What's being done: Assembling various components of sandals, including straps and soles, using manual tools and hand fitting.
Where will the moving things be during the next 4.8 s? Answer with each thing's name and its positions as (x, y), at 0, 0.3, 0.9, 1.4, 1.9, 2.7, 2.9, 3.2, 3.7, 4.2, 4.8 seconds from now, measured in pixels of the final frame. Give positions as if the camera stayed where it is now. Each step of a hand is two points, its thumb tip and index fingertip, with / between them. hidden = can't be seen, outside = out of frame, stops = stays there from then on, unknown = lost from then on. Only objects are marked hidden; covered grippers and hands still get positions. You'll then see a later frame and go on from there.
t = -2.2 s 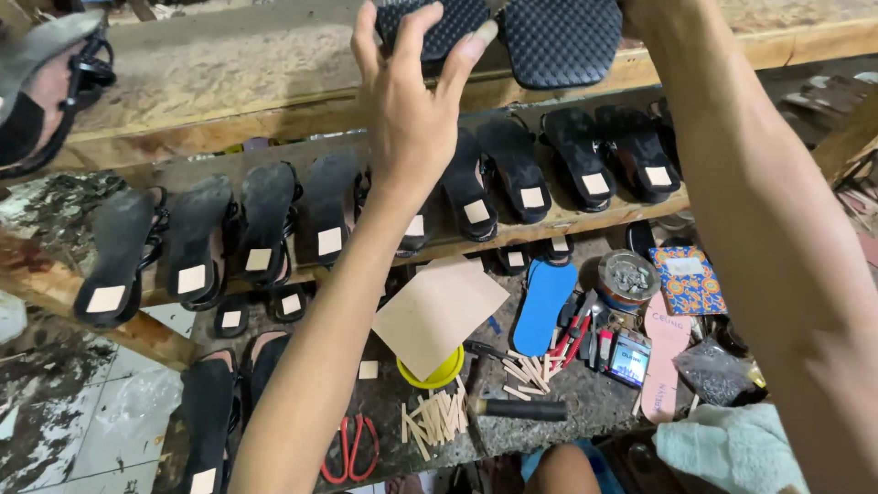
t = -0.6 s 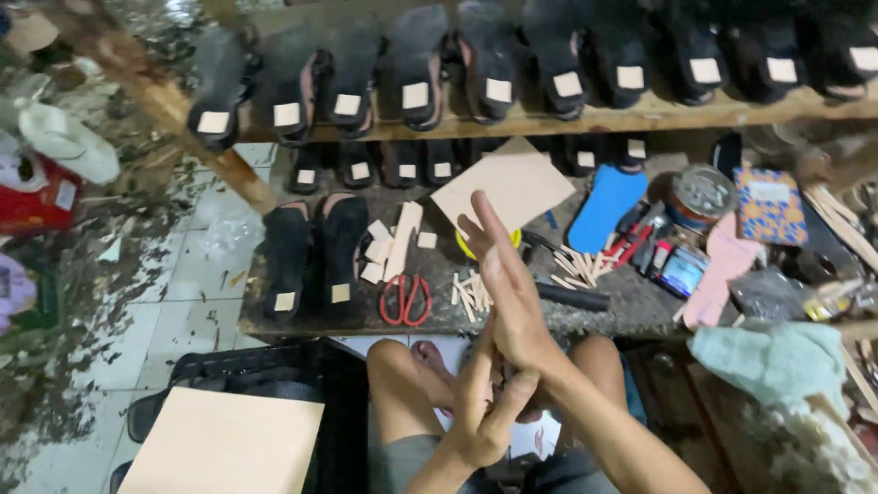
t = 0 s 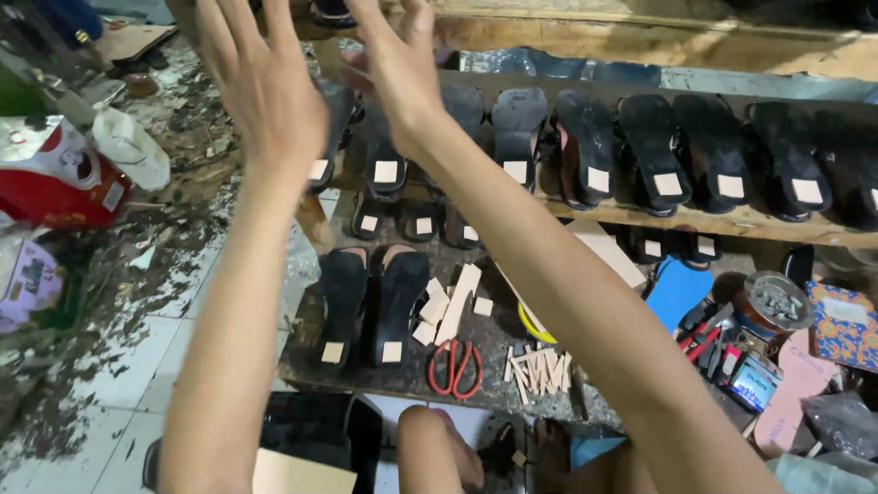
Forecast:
black strappy sandal: hidden hidden (479, 158) outside outside outside outside outside outside outside outside
black strappy sandal: (329, 10) (334, 11) (585, 209) outside outside outside outside outside outside outside outside
right hand: outside outside (650, 348)/(679, 289) outside outside outside outside outside outside outside outside

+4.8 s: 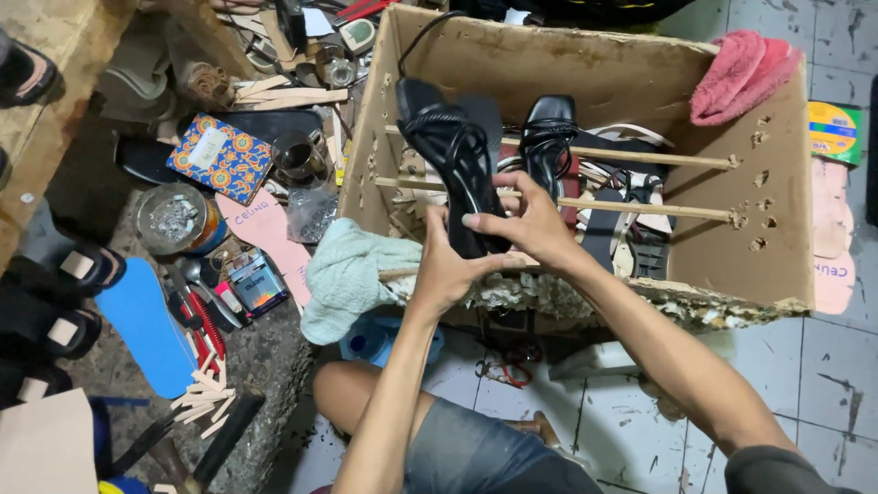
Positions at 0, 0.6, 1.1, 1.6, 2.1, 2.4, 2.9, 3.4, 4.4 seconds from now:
black strappy sandal: (453, 165) (632, 131) (612, 152) (604, 157) (604, 157) (604, 157) (598, 151) (607, 152) (607, 152)
dark grey rubber outsole: (483, 121) (483, 121) (483, 121) (475, 136) (477, 146) (477, 146) (477, 146) (473, 143) (468, 161)
left hand: (516, 258)/(461, 221) (429, 154)/(410, 162) (442, 193)/(401, 173) (435, 194)/(398, 170) (434, 191)/(406, 162) (438, 197)/(411, 164) (440, 205)/(419, 166) (438, 202)/(421, 168) (402, 331)/(407, 316)
right hand: (470, 221)/(490, 181) (621, 165)/(656, 152) (556, 196)/(578, 176) (468, 208)/(459, 176) (505, 206)/(533, 178) (516, 200)/(549, 182) (561, 210)/(598, 186) (470, 215)/(461, 181) (450, 235)/(464, 230)

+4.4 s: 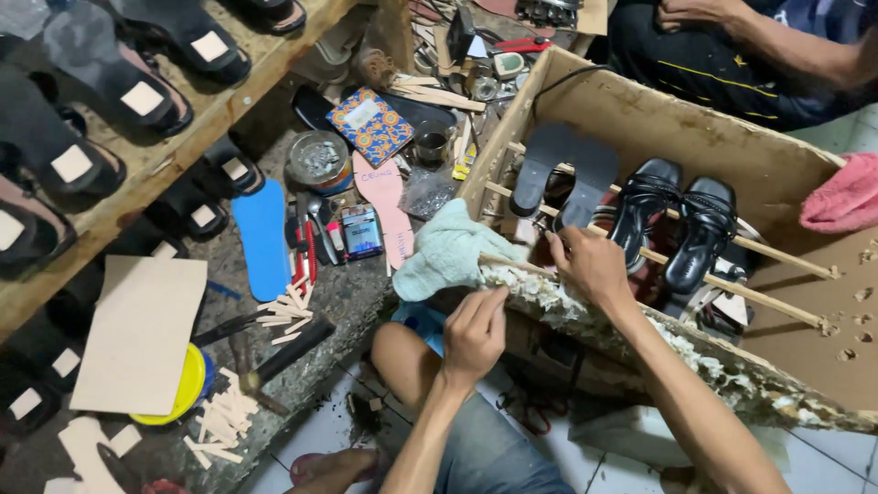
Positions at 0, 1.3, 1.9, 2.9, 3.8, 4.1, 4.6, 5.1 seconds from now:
left hand: (497, 299)/(507, 287) (578, 251)/(565, 242) (577, 247)/(562, 238) (579, 248)/(562, 241) (576, 246)/(559, 236) (574, 247)/(559, 236) (573, 249)/(558, 238) (576, 249)/(563, 242)
right hand: (552, 241)/(563, 243) (663, 202)/(659, 186) (650, 210)/(658, 205) (651, 209)/(653, 202) (653, 194)/(656, 190) (657, 194)/(658, 181) (645, 206)/(651, 188) (647, 207)/(648, 191)

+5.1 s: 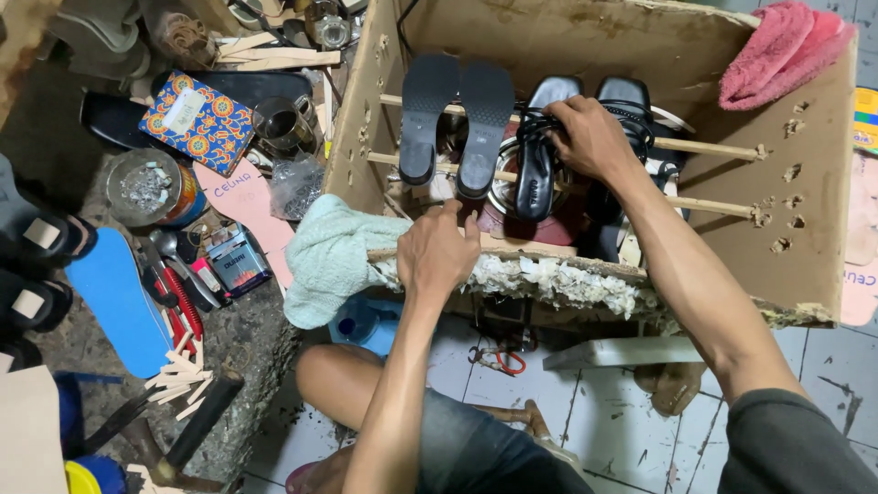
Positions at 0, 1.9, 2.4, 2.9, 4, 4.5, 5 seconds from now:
black strappy sandal: (542, 148) (551, 163) (542, 173) (553, 157) (540, 149) (565, 126) (570, 128)
right hand: (552, 135)/(548, 115) (265, 325)/(264, 334) (568, 148)/(557, 120) (572, 125)/(582, 131) (557, 127)/(556, 129) (600, 95)/(607, 84) (571, 126)/(575, 103)

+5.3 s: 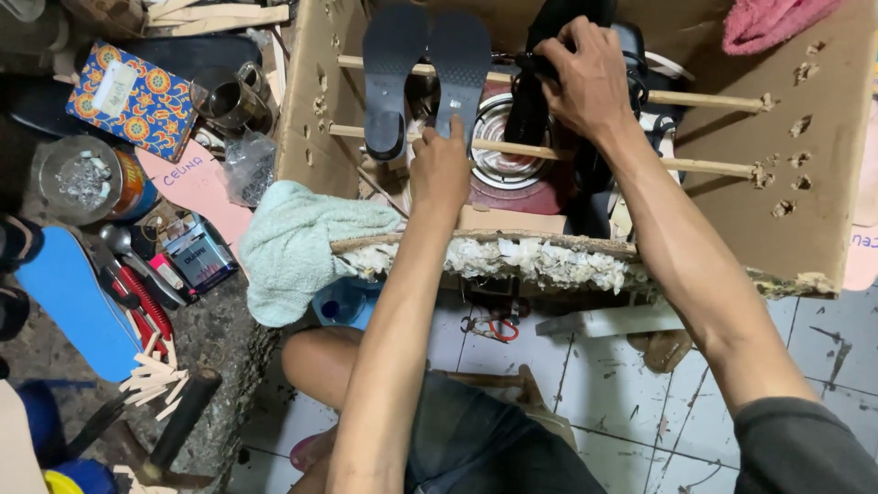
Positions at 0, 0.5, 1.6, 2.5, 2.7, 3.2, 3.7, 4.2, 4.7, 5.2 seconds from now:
black strappy sandal: (540, 80) (543, 84) (542, 76) (522, 117) (522, 122) (528, 119) (526, 120) stops
dark grey rubber outsole: (460, 75) (465, 84) (469, 83) (466, 95) (466, 95) (466, 95) (466, 95) (466, 95) (466, 95) (459, 97)
dark grey rubber outsole: (390, 78) (390, 78) (390, 78) (404, 77) (405, 79) (405, 77) (406, 77) (406, 75) (407, 72) (399, 84)
left hand: (443, 155)/(452, 114) (481, 166)/(459, 118) (479, 167)/(468, 129) (405, 156)/(401, 122) (404, 153)/(402, 121) (408, 151)/(399, 121) (422, 140)/(411, 113) (420, 143)/(422, 115) (426, 144)/(425, 123) (437, 147)/(436, 124)
right hand: (544, 79)/(542, 47) (538, 85)/(538, 53) (538, 86)/(537, 55) (537, 102)/(529, 76) (534, 105)/(529, 80) (552, 104)/(535, 75) (538, 102)/(534, 79) (537, 102)/(534, 75) (535, 101)/(533, 74) (554, 104)/(536, 73)

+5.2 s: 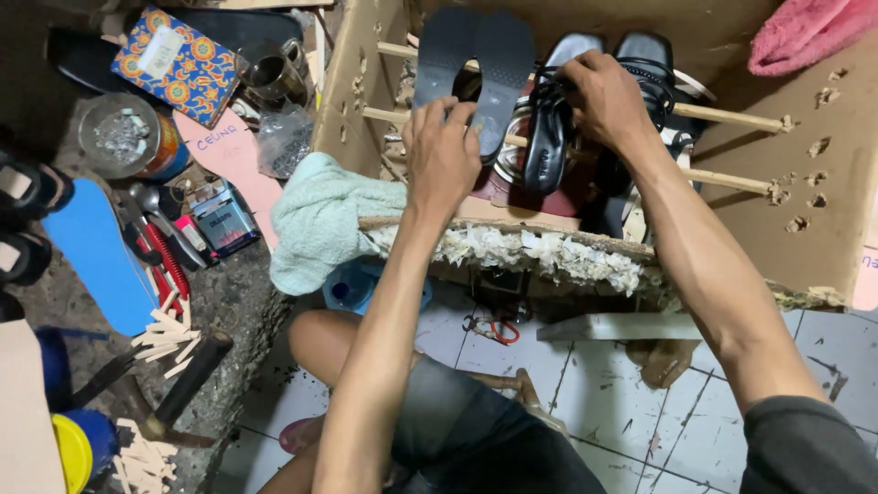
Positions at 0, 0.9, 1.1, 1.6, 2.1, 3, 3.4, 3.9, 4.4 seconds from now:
black strappy sandal: (551, 115) outside outside outside outside outside outside (370, 492) outside
dark grey rubber outsole: (498, 82) (395, 231) (395, 231) hidden hidden hidden hidden hidden hidden
dark grey rubber outsole: (440, 66) (387, 161) (387, 161) hidden hidden hidden hidden hidden hidden
hammer with black handle: (187, 390) (187, 390) (187, 390) (173, 402) (321, 437) (350, 431) (374, 388) (392, 419) (423, 424)
left hand: (472, 129)/(473, 107) outside outside outside outside/(315, 486) (338, 486)/(334, 484) (340, 491)/(335, 485) (353, 483)/(347, 473) (344, 489)/(335, 474)
right hand: (586, 100)/(571, 69) (326, 474)/(301, 444) outside (159, 431)/(128, 436) outside/(277, 481) (313, 475)/(335, 480) (336, 429)/(352, 449) (353, 464)/(372, 492) (390, 478)/outside

